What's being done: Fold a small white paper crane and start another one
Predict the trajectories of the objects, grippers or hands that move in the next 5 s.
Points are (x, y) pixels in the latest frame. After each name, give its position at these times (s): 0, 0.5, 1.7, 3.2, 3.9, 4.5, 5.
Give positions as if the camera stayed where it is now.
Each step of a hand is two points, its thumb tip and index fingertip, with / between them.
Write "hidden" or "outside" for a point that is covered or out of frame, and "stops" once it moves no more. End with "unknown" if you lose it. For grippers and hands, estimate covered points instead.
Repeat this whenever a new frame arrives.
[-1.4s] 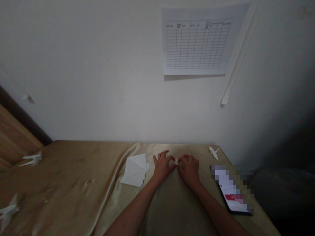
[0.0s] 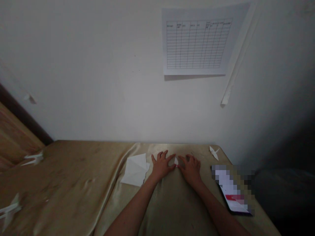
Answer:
left hand: (175, 166)/(175, 155) (173, 165)/(173, 160) (176, 162)/(177, 160) (175, 166)/(177, 161) stops
right hand: (180, 165)/(180, 157) (179, 164)/(178, 162) (180, 161)/(179, 160) (180, 162)/(178, 163) stops

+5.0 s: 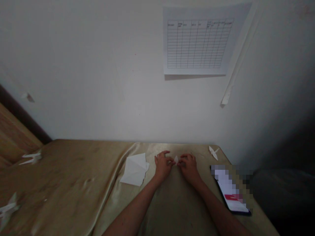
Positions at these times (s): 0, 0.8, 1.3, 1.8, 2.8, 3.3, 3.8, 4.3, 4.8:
right hand: (179, 164)/(178, 164) (180, 163)/(178, 162) (179, 163)/(179, 163) (179, 163)/(178, 162) (180, 163)/(179, 161) (181, 163)/(182, 159) (180, 163)/(178, 161) (180, 163)/(181, 161) (180, 163)/(181, 162)

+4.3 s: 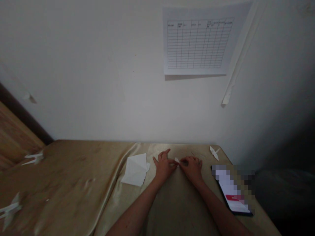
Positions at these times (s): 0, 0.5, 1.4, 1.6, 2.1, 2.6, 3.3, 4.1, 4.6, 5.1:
left hand: (176, 167)/(178, 164) (176, 167)/(178, 163) (177, 167)/(177, 159) (177, 167)/(177, 158) (176, 166)/(175, 153) (177, 167)/(177, 165) (177, 165)/(177, 159) stops

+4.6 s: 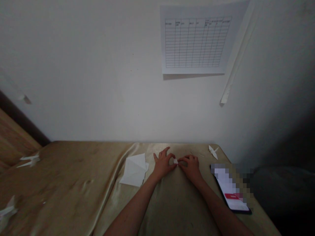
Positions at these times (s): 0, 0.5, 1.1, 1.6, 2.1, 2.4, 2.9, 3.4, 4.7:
left hand: (176, 166)/(175, 158) (176, 166)/(174, 159) (175, 165)/(174, 160) (175, 164)/(175, 161) (175, 164)/(176, 163) (173, 164)/(175, 163) (173, 166)/(175, 165) stops

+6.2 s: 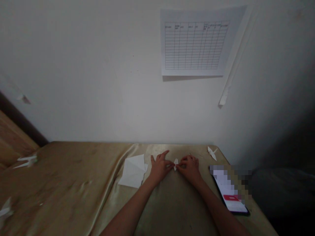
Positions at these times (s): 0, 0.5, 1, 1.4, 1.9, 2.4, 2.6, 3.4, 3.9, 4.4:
left hand: (173, 167)/(174, 165) (172, 168)/(173, 166) (172, 168)/(173, 159) (172, 168)/(171, 159) (171, 166)/(170, 154) (172, 165)/(172, 162) (172, 167)/(173, 163) (173, 168)/(174, 163) (173, 168)/(173, 165) (173, 167)/(174, 165)

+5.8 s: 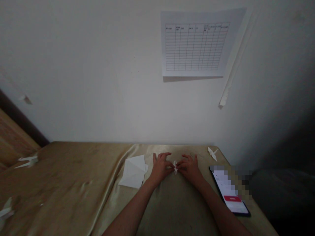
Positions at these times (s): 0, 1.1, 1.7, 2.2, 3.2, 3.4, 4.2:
left hand: (173, 171)/(174, 168) (174, 170)/(175, 169) (174, 170)/(175, 169) (174, 172)/(175, 168) (174, 171)/(173, 162) stops

